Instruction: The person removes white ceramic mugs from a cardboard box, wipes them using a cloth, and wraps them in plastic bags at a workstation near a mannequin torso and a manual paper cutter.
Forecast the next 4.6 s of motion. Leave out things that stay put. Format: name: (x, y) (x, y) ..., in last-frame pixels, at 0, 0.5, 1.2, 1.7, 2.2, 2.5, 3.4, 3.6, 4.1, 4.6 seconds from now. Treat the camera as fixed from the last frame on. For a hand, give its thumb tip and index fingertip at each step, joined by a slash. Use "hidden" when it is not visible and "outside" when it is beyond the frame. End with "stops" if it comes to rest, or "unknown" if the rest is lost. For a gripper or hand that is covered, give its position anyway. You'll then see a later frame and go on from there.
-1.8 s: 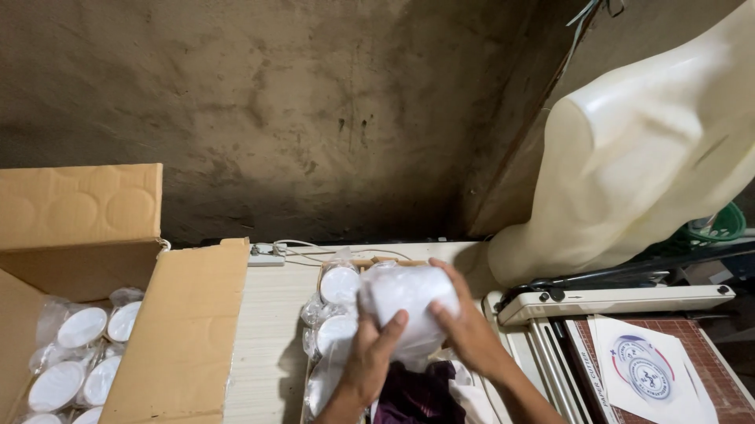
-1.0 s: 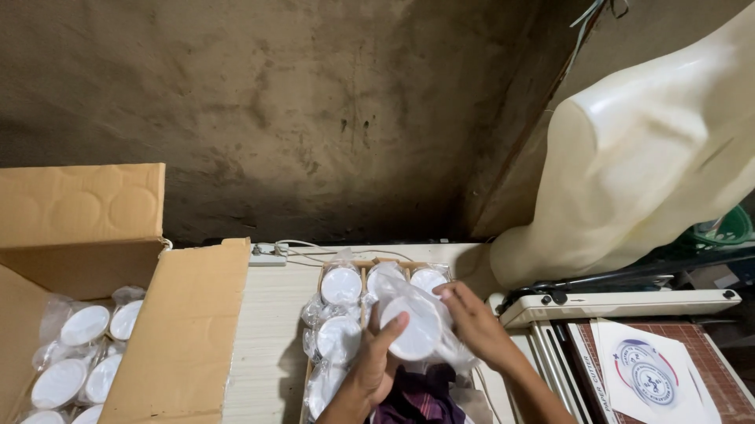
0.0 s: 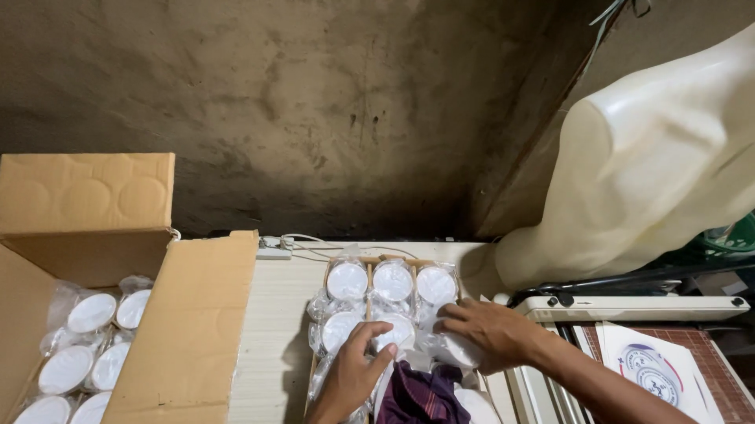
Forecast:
white mug wrapped in plastic: (460, 343) (437, 342) (438, 337) (449, 342) stops
white ceramic mug: (393, 331) (393, 331) (393, 331) (393, 331) (385, 337) (384, 336) (384, 341) (379, 342) (383, 343) (389, 348)
clear plastic bag: (393, 324) (393, 324) (393, 324) (393, 324) (379, 326) (377, 324) (379, 335) (374, 335) (379, 334) (383, 335)
left hand: (394, 347)/(390, 329) (396, 348)/(395, 333) (388, 342)/(386, 329) (372, 339)/(363, 313) (366, 324)/(362, 318) (367, 321)/(363, 318) (360, 326)/(360, 323) (359, 327)/(357, 325) stops
right hand: (475, 376)/(437, 321) (468, 368)/(418, 314) (435, 367)/(424, 339) (406, 336)/(398, 320) (374, 367)/(386, 321) (373, 359)/(389, 325) (382, 359)/(385, 321) (378, 360)/(380, 322) (377, 352)/(379, 322) (383, 366)/(381, 326)

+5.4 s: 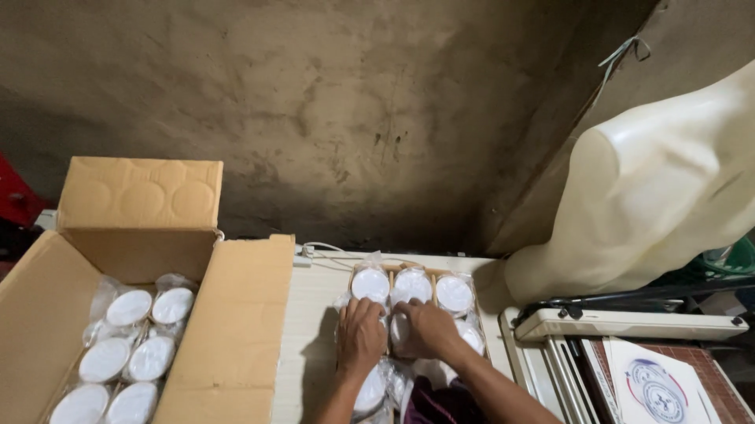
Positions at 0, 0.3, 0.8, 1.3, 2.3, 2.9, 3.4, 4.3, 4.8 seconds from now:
white ceramic mug: (408, 331) (423, 295) (387, 322) (417, 339) (482, 311) (393, 309) (401, 328) (425, 346) (423, 333)
clear plastic bag: (405, 326) (424, 287) (394, 317) (416, 342) (426, 327) (431, 335) hidden hidden hidden
purple and white cloth: (439, 400) (439, 400) (439, 400) (439, 400) (439, 400) (439, 400) (492, 352) (454, 369) (450, 357)
left hand: (376, 321)/(380, 316) (372, 309)/(374, 302) (356, 319)/(385, 307) (371, 323)/(379, 321) (426, 350)/(426, 343) (361, 312)/(383, 302) (360, 315)/(385, 307) (413, 339)/(415, 308) (411, 311)/(417, 298)
right hand: (405, 348)/(396, 311) (425, 308)/(434, 276) (435, 348)/(449, 328) (461, 322)/(439, 327) (540, 322)/(518, 319) (447, 368)/(446, 343) (503, 341)/(511, 327) (442, 342)/(427, 339) (429, 356)/(418, 351)

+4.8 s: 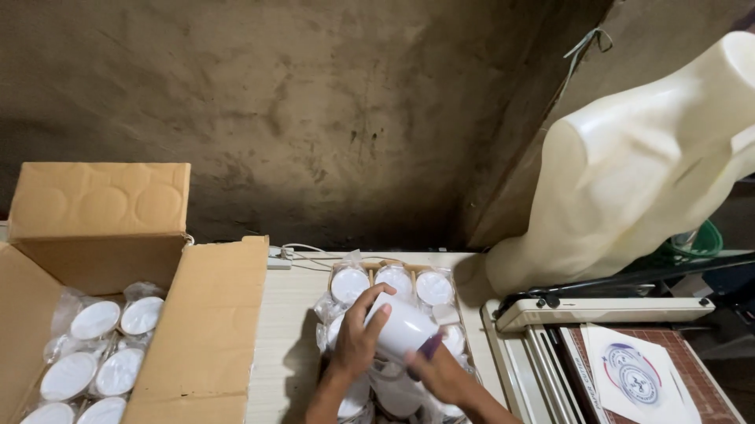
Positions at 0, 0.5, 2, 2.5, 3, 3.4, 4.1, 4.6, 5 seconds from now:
white ceramic mug: (401, 329) (417, 317) (410, 319) (408, 314) (416, 307) (401, 318) (387, 305) (380, 313) (382, 320)
purple and white cloth: (429, 351) (450, 338) (446, 348) (438, 348) (424, 357) (416, 369) (409, 371) (393, 323) (392, 324)
left hand: (387, 307)/(394, 294) (379, 312)/(393, 286) (374, 295)/(391, 279) (372, 292)/(382, 279) (358, 289)/(397, 275) (376, 290)/(392, 280) (351, 288)/(374, 285) (357, 309)/(371, 289) (363, 308)/(372, 292)
right hand: (408, 352)/(398, 347) (408, 358)/(413, 327) (399, 391)/(403, 332) (381, 391)/(393, 337) (450, 318)/(411, 315) (491, 323)/(400, 307) (439, 351)/(415, 344) (412, 320)/(411, 283) (395, 343)/(387, 313)

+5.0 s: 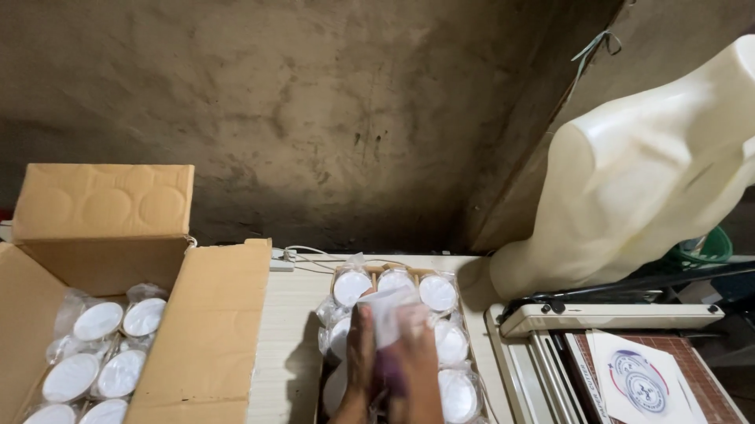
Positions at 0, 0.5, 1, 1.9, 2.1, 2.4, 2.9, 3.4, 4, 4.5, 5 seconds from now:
white ceramic mug: (383, 324) (404, 327) (425, 327) (386, 327) (393, 332) (388, 337) (398, 331) (394, 351) (391, 331) (381, 352) (375, 349)
purple and white cloth: (394, 330) (433, 331) (424, 381) (408, 316) (415, 302) (407, 317) (406, 386) (424, 326) (409, 374) (413, 364) (410, 349)
left hand: (364, 312)/(374, 296) (379, 309)/(387, 281) (379, 312)/(386, 304) (378, 309)/(380, 289) (381, 310)/(381, 289) (367, 313)/(375, 295) (350, 302)/(373, 292) (380, 324)/(384, 307) (349, 310)/(364, 309) (383, 342)/(384, 332) (333, 330)/(353, 338)
right hand: (396, 349)/(389, 318) (430, 325)/(423, 311) (467, 306)/(424, 301) (408, 353)/(397, 315) (401, 325)/(403, 286) (406, 356)/(393, 326) (439, 323)/(407, 314) (417, 318)/(401, 292) (421, 348)/(417, 331) (398, 320)/(381, 314) (446, 304)/(424, 296)

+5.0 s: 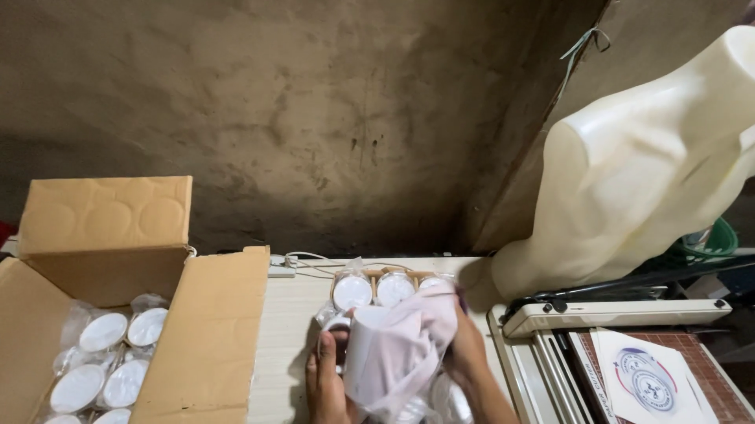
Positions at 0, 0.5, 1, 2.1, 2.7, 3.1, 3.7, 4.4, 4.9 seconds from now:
white ceramic mug: (374, 351) (351, 326) (389, 326) (442, 323) (438, 313) (421, 319) (423, 324) (415, 346) (424, 306)
clear plastic bag: hidden (400, 329) hidden (381, 318) (387, 341) (384, 341) (383, 342) (402, 323) (402, 283)
purple and white cloth: (408, 350) (426, 373) (422, 417) stops
left hand: (332, 333)/(352, 341) (307, 317)/(323, 319) (345, 312)/(356, 310) (363, 321)/(359, 315) (378, 367)/(368, 364) (396, 352)/(374, 324) (370, 319)/(368, 324) (395, 323)/(395, 330) (410, 350)/(401, 347)
right hand: (444, 305)/(423, 298) (441, 386)/(434, 367) (421, 343)/(427, 305) (475, 336)/(438, 322) (467, 327)/(446, 303) (453, 308)/(432, 297) (456, 311)/(428, 304) (402, 378)/(421, 319) (429, 340)/(456, 301)

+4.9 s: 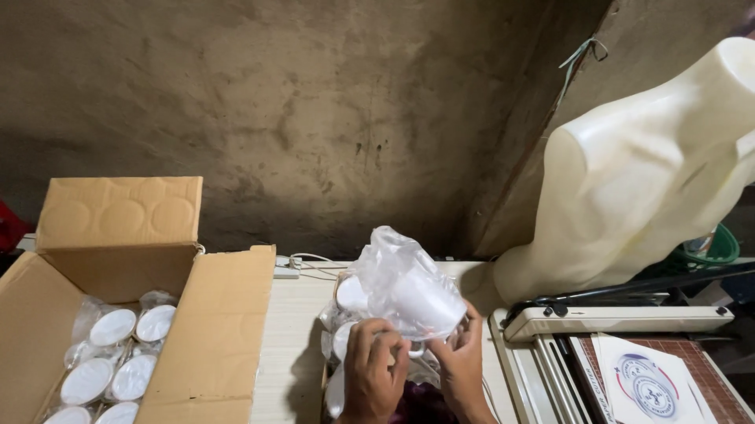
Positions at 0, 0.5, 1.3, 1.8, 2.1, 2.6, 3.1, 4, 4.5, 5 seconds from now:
white ceramic mug: (425, 305) (424, 310) (422, 307) (440, 306) (444, 305) (424, 335) (398, 336) (391, 341) (385, 337) (378, 331)
clear plastic bag: (403, 281) (399, 287) (412, 284) (439, 293) (431, 302) (433, 343) (406, 347) (398, 339) (394, 334) (385, 317)
left hand: (410, 347)/(402, 344) (392, 342)/(383, 326) (457, 347)/(458, 324) (455, 370)/(427, 341) unknown
right hand: (429, 338)/(457, 301) (435, 327)/(439, 304) (428, 338)/(460, 313) (441, 333)/(458, 319) (440, 348)/(453, 327) (427, 366)/(452, 299) (413, 360)/(434, 295) (429, 310)/(451, 257) (397, 254)/(399, 241) (435, 286)/(440, 251)

